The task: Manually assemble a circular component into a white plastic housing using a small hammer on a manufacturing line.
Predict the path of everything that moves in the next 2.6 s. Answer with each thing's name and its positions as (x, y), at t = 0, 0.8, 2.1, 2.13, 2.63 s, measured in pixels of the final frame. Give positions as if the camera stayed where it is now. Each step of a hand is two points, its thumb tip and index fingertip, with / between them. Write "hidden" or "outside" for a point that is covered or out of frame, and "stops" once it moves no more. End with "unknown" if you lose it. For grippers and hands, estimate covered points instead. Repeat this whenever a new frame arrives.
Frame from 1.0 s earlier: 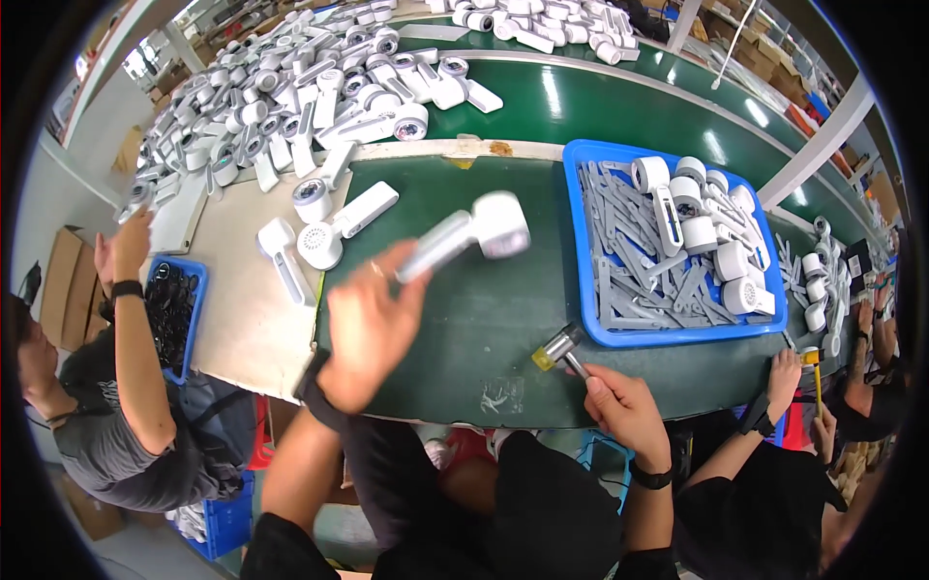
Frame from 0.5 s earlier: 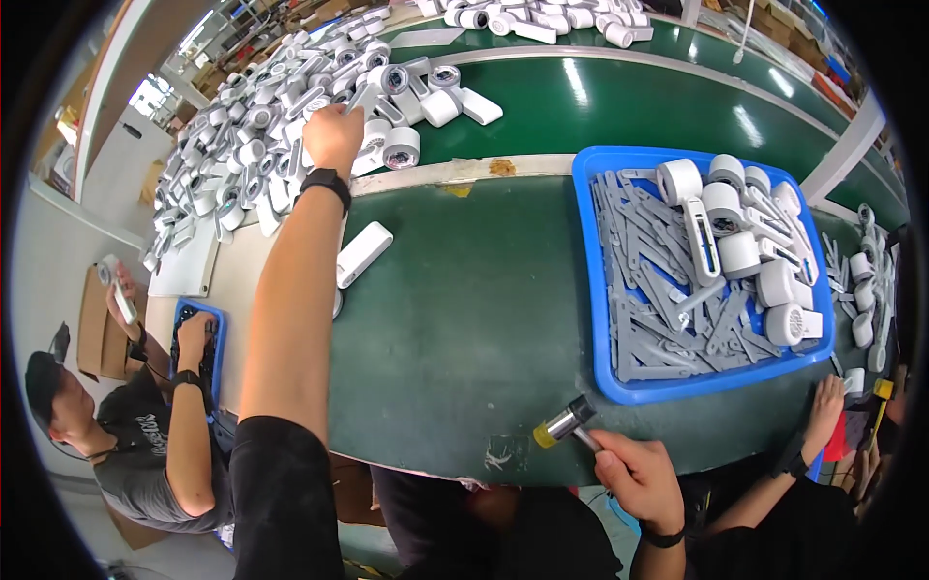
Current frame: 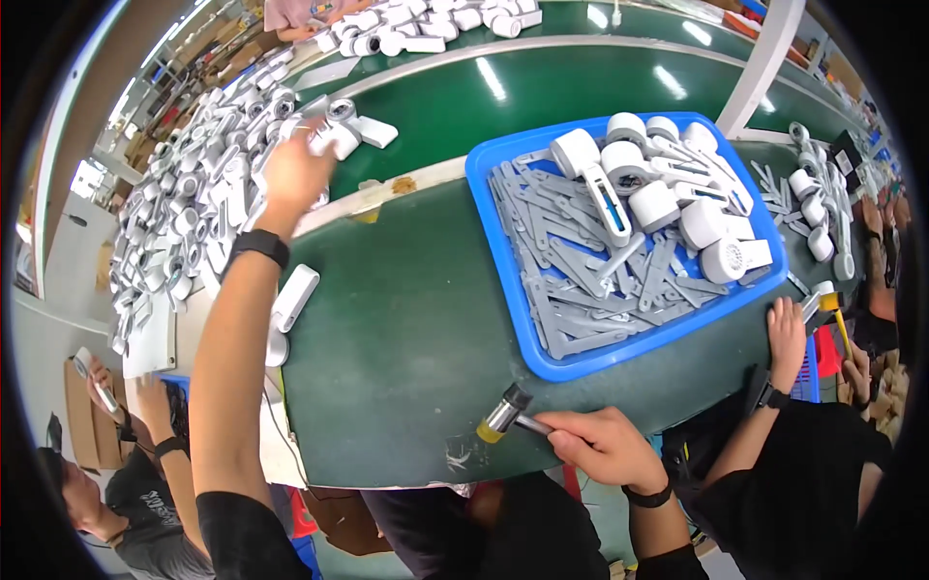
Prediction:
small hammer with yellow tip: (525, 422) (569, 404) (643, 380) (645, 378) (628, 371)
white plastic housing with open handle: (598, 186) (596, 152) (407, 432) stops
left hand: (337, 145)/(318, 119) (582, 164)/(580, 149) (529, 170)/(518, 168) (530, 166)/(519, 165) (538, 161)/(538, 162)
right hand: (551, 442)/(537, 422) (561, 429)/(552, 417) (616, 393)/(602, 384) (618, 392)/(604, 383) (610, 391)/(594, 380)

